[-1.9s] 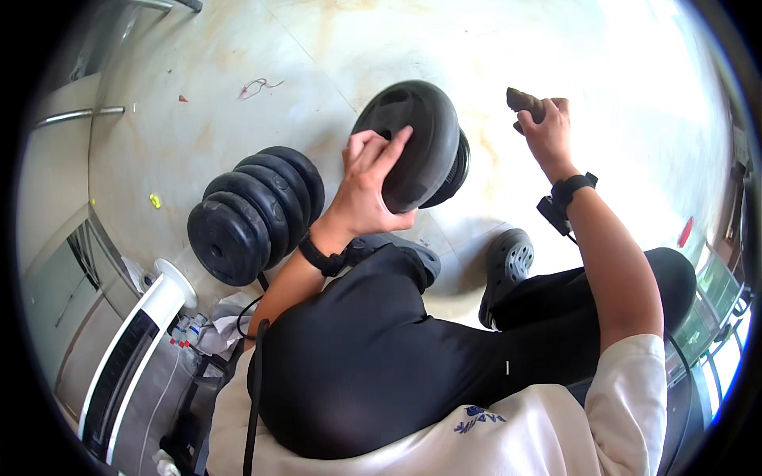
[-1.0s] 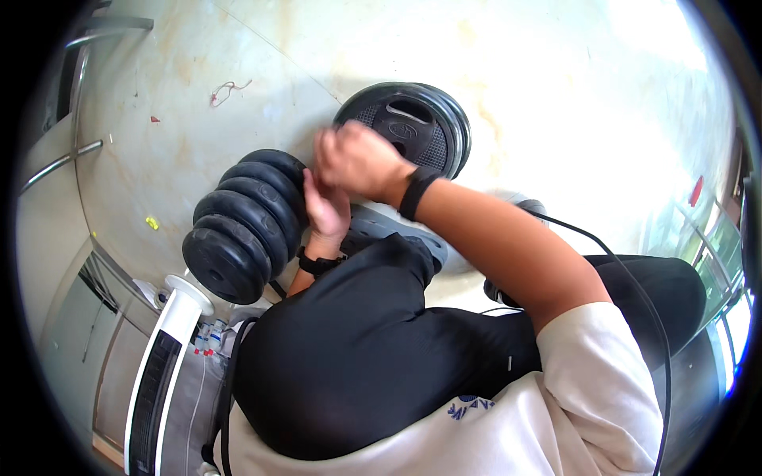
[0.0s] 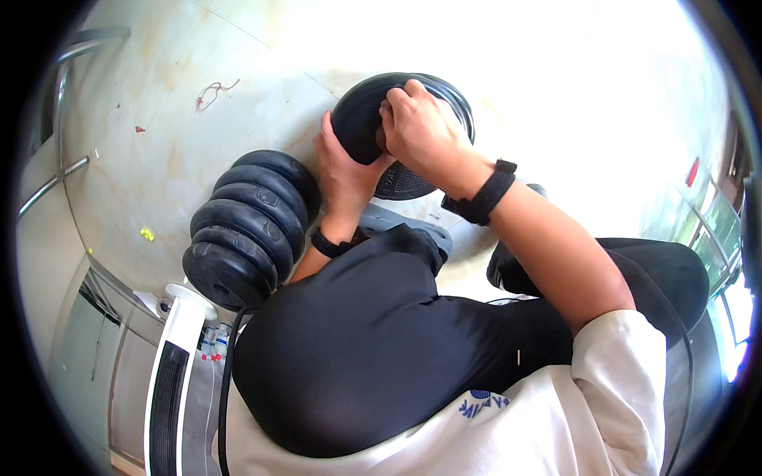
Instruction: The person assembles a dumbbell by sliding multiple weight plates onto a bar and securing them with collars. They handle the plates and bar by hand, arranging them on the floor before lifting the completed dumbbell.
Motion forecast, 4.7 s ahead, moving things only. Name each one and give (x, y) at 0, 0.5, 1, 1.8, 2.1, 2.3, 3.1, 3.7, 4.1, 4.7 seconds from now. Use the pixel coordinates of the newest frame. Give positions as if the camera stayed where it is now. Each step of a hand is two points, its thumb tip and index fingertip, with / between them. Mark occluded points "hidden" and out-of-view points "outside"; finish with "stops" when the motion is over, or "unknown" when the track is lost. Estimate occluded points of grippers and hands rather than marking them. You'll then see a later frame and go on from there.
black weight plate: (396, 140) (401, 140) (404, 140) (407, 137) (406, 139) (405, 140) (404, 143) (404, 141) (403, 150) (429, 152)
brown cloth: (386, 124) (409, 123) (421, 105) (381, 137) (409, 176) (451, 168) (433, 139) (429, 138) (391, 156) (481, 137)
left hand: (395, 151)/(331, 113) (402, 151)/(340, 116) (403, 150)/(337, 121) (294, 152)/(326, 125) (363, 135)/(346, 109) (363, 136)/(344, 109) (351, 129)/(345, 107) (337, 122)/(352, 115) (365, 141)/(344, 141) (431, 201)/(398, 168)
right hand: (393, 117)/(401, 119) (409, 126)/(413, 115) (431, 135)/(428, 120) (345, 181)/(329, 165) (402, 217)/(386, 211) (457, 202)/(432, 201) (456, 178)/(423, 154) (443, 177)/(416, 150) (399, 180)/(372, 146) (485, 126)/(456, 125)

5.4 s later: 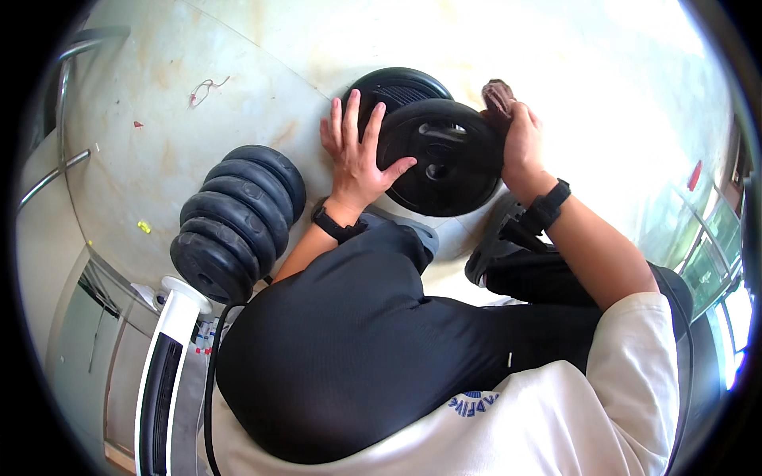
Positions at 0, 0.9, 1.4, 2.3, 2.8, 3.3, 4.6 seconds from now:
black weight plate: (438, 158) (400, 136) stops
brown cloth: (498, 102) (371, 151) (407, 93) (382, 119) (374, 127) (369, 133) (382, 114)
black threaded dumbbell bar with yellow grip: hidden hidden hidden hidden hidden (267, 311) (287, 295)
left hand: (415, 162)/(380, 105) (276, 136)/(312, 102) (339, 133)/(340, 107) (351, 136)/(342, 106) (359, 136)/(346, 103) (345, 178)/(333, 158) (302, 285)/(284, 282)
right hand: (512, 100)/(493, 101) (371, 196)/(349, 183) (428, 95)/(411, 70) (400, 132)/(380, 102) (384, 130)/(374, 111) (396, 121)/(346, 114) (402, 103)/(355, 109)

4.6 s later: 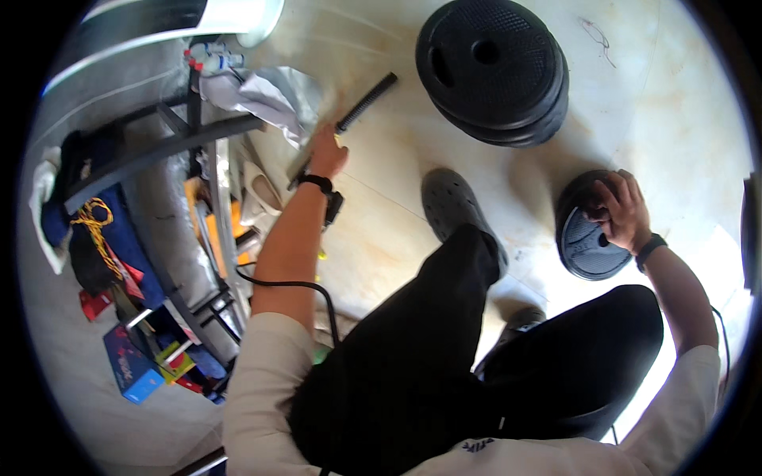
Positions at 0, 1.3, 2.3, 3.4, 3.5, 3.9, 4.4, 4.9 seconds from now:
brown cloth: (599, 205) (590, 194) (671, 265) hidden hidden hidden hidden hidden
black threaded dumbbell bar with yellow grip: (336, 136) (296, 119) (672, 272) hidden hidden hidden hidden hidden
left hand: (342, 147)/(334, 123) (318, 68)/(282, 39) (649, 239)/(649, 231) unknown
right hand: (608, 218)/(601, 183) (595, 203)/(592, 177) (682, 260)/(683, 241) unknown

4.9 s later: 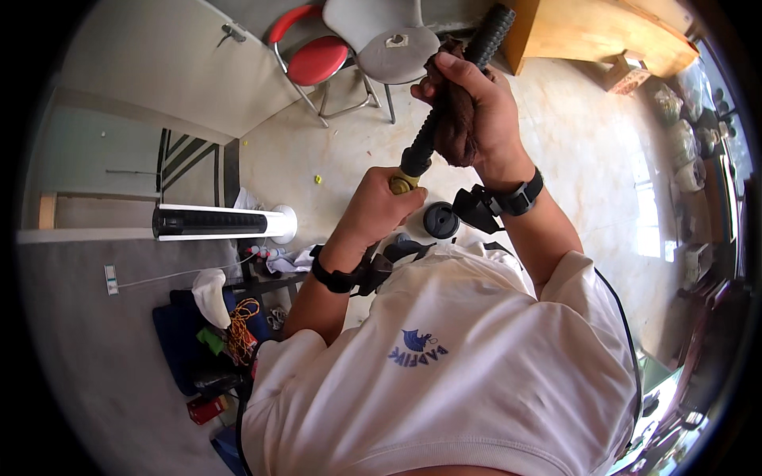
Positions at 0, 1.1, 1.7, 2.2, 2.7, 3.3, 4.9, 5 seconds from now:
brown cloth: (452, 109) (392, 113) (407, 70) (415, 76) (356, 146) (379, 139) (355, 199) (356, 198)
black threaded dumbbell bar with yellow grip: (404, 183) (294, 176) (341, 163) (427, 156) (430, 159) (472, 187) (470, 127) (470, 124)
left hand: (424, 195)/(414, 202) (327, 174)/(323, 173) (370, 161)/(366, 162) (425, 162)/(416, 165) (438, 173)/(429, 169) (447, 225)/(439, 224) (181, 207)/(262, 216) (169, 217)/(251, 223)
right hand: (443, 63)/(436, 66) (292, 83)/(303, 76) (359, 28)/(366, 26) (477, 31)/(493, 22) (453, 111)/(440, 92) (544, 90)/(496, 42) (435, 134)/(434, 110) (439, 130)/(436, 105)

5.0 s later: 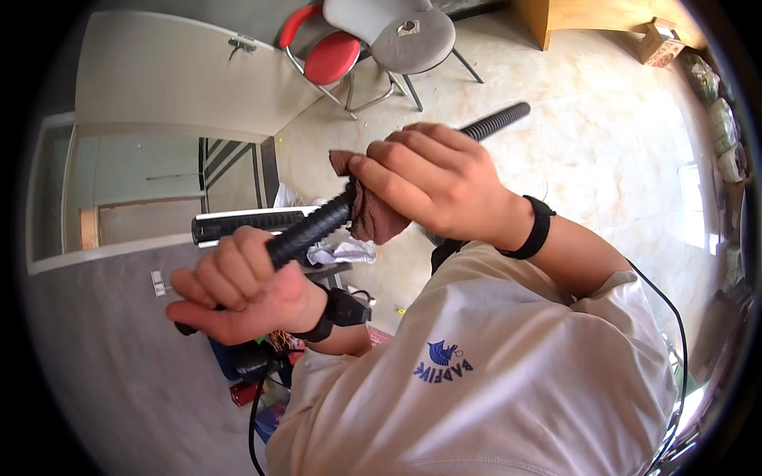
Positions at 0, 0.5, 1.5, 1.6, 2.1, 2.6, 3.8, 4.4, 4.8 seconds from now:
brown cloth: (370, 205) (436, 260) (452, 222) (452, 222) (452, 222) (453, 215) hidden (295, 94) (257, 227)
black threaded dumbbell bar with yellow grip: (405, 176) (382, 158) (382, 239) (383, 238) (397, 263) (398, 275) (292, 219) (258, 183) (228, 236)
left hand: (163, 311)/(213, 304) (171, 315)/(221, 319) (330, 252)/(338, 263) (336, 253)/(343, 262) (371, 272)/(371, 277) (380, 285)/(380, 291) (291, 200)/(297, 214) (209, 237)/(225, 245) (210, 316)/(222, 320)
right hand: (387, 176)/(366, 160) (406, 182)/(397, 142) (548, 220)/(550, 223) (524, 215)/(526, 219) (468, 223)/(468, 221) (463, 221)/(464, 220) (732, 221)/(735, 214) (315, 99)/(288, 79) (295, 195)/(229, 205)

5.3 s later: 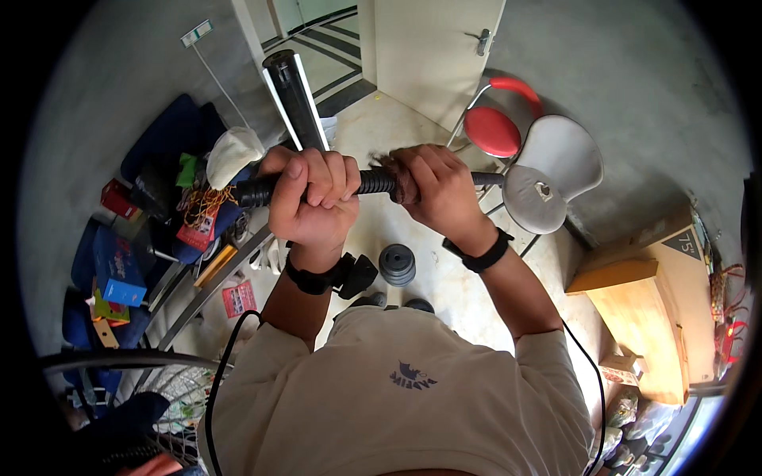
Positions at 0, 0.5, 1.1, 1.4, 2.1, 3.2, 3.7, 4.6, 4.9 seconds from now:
brown cloth: (401, 178) (378, 220) (359, 177) (393, 165) (367, 230) (382, 188) (396, 187) (429, 267) (440, 316)
black threaded dumbbell bar with yellow grip: (429, 180) (381, 210) (375, 182) (353, 147) (357, 205) (344, 155) (323, 150) (379, 197) (437, 243)
left hand: (292, 161)/(292, 183) (317, 139)/(309, 154) (269, 93)/(265, 118) (219, 86)/(218, 113) (210, 135)/(225, 136) (313, 118)/(311, 133) (293, 120)/(292, 130) (373, 167)/(364, 173) (433, 227)/(451, 213)
right hand: (399, 174)/(396, 157) (372, 238)/(373, 226) (378, 192)/(370, 157) (401, 205)/(389, 174) (363, 248)/(361, 231) (381, 189)/(385, 171) (401, 201)/(404, 183) (432, 275)/(438, 266) (430, 323)/(438, 320)

